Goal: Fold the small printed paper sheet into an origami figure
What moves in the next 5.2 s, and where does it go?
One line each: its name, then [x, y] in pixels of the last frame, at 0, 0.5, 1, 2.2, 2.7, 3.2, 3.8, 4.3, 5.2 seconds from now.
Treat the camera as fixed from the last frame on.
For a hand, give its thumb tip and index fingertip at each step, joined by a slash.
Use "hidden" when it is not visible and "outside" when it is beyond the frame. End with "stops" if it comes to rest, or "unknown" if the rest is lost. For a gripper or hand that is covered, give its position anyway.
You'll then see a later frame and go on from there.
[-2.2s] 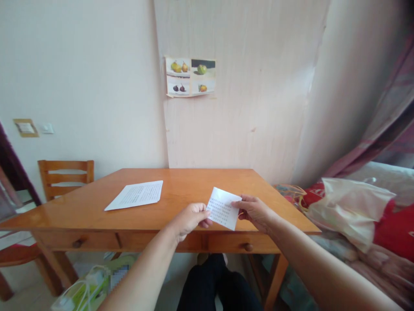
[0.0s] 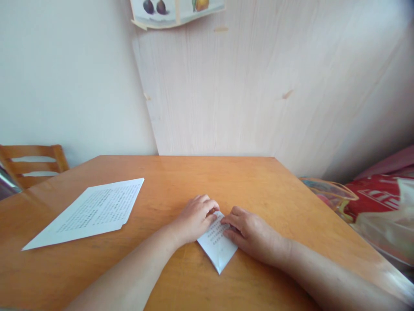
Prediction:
small folded printed paper: [219, 243] [218, 242] [219, 242] [222, 231] [218, 231] [221, 231] [221, 231] [222, 233] [225, 235]
left hand: [217, 216]/[219, 214] [203, 230]/[217, 215] [200, 233]/[221, 225] [205, 234]/[215, 229] [206, 247]/[210, 234] [208, 238]/[209, 236] [203, 235]/[211, 233] [202, 233]/[216, 228] [210, 233]/[221, 229]
right hand: [228, 231]/[222, 230] [230, 238]/[222, 231] [230, 236]/[226, 235] [239, 255]/[231, 242] [240, 252]/[231, 244] [243, 239]/[232, 234] [243, 218]/[234, 216] [245, 213]/[237, 213] [247, 220]/[239, 218]

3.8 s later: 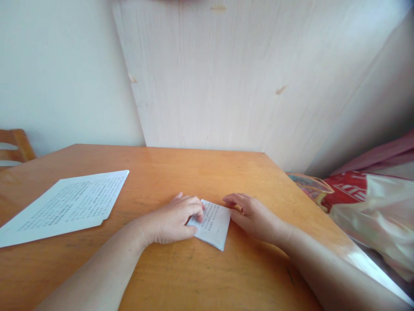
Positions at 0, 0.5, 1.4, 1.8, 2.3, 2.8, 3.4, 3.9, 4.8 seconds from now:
left hand: [193, 229]/[201, 226] [191, 226]/[206, 221] [200, 226]/[212, 222] [197, 223]/[212, 224] [199, 236]/[214, 222] [199, 245]/[213, 220] [198, 244]/[211, 213] [199, 242]/[206, 229] [198, 246]/[207, 227]
right hand: [233, 211]/[225, 209] [236, 206]/[227, 206] [237, 213]/[230, 211] [240, 229]/[228, 222] [240, 234]/[227, 233] [228, 228]/[223, 232] [230, 233]/[228, 239] [232, 231]/[228, 238] [224, 219]/[228, 226]

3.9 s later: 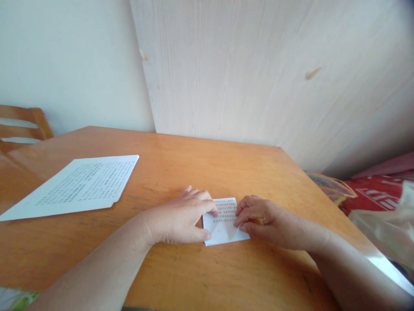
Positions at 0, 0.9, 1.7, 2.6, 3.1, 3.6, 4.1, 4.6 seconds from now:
left hand: [208, 234]/[216, 221] [207, 239]/[217, 220] [206, 236]/[217, 222] [203, 232]/[228, 226] [205, 235]/[225, 232] stops
right hand: [244, 227]/[239, 234] [235, 214]/[239, 220] [235, 214]/[238, 218] [236, 213]/[239, 218] [237, 215]/[238, 217] [238, 218]/[234, 226] [232, 239]/[226, 246] [236, 252]/[223, 253]

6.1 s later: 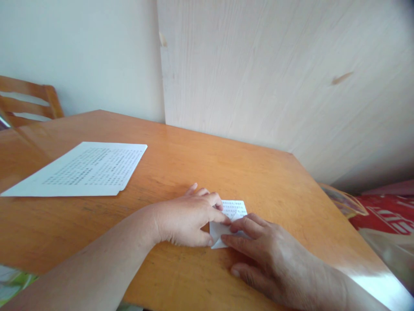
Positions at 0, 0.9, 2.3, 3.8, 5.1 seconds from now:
left hand: [211, 241]/[234, 232] [221, 245]/[230, 229] [221, 246]/[233, 230] [222, 251]/[234, 225] [213, 242]/[233, 230]
right hand: [239, 271]/[230, 259] [242, 270]/[223, 252] [254, 227]/[253, 229] [243, 225]/[243, 231] [232, 235]/[235, 238]

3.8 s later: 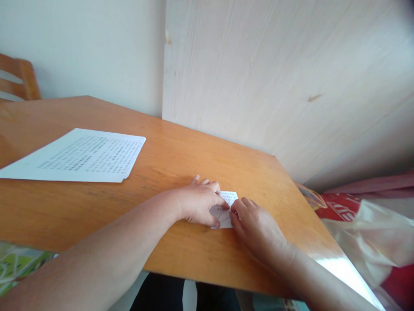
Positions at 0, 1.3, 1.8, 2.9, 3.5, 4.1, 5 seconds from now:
left hand: [220, 230]/[229, 211] [212, 224]/[227, 215] [213, 227]/[227, 214] [216, 222]/[227, 212] [218, 226]/[227, 213] [216, 225]/[227, 211] [215, 222]/[227, 211]
right hand: [236, 211]/[236, 217] [227, 218]/[229, 221] [224, 220]/[227, 219] [226, 219]/[227, 221] [225, 219]/[230, 219] [237, 215]/[241, 213] [245, 212]/[241, 208]

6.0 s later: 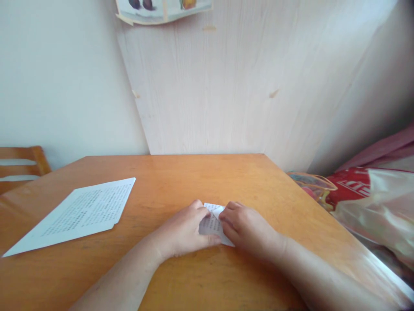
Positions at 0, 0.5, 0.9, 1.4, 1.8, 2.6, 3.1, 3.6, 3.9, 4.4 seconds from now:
left hand: [220, 242]/[211, 226] [202, 220]/[214, 219] [203, 223]/[218, 221] [202, 240]/[217, 220] [208, 236]/[217, 222] [214, 228]/[210, 224] [211, 220]/[211, 226] [210, 220]/[209, 225] stops
right hand: [226, 222]/[227, 230] [226, 224]/[219, 228] [229, 222]/[217, 223] [229, 231]/[217, 223] [227, 244]/[219, 232] [220, 227]/[222, 233] [244, 229]/[241, 229] [247, 227]/[244, 227] [249, 228]/[245, 230] [242, 224]/[242, 229]

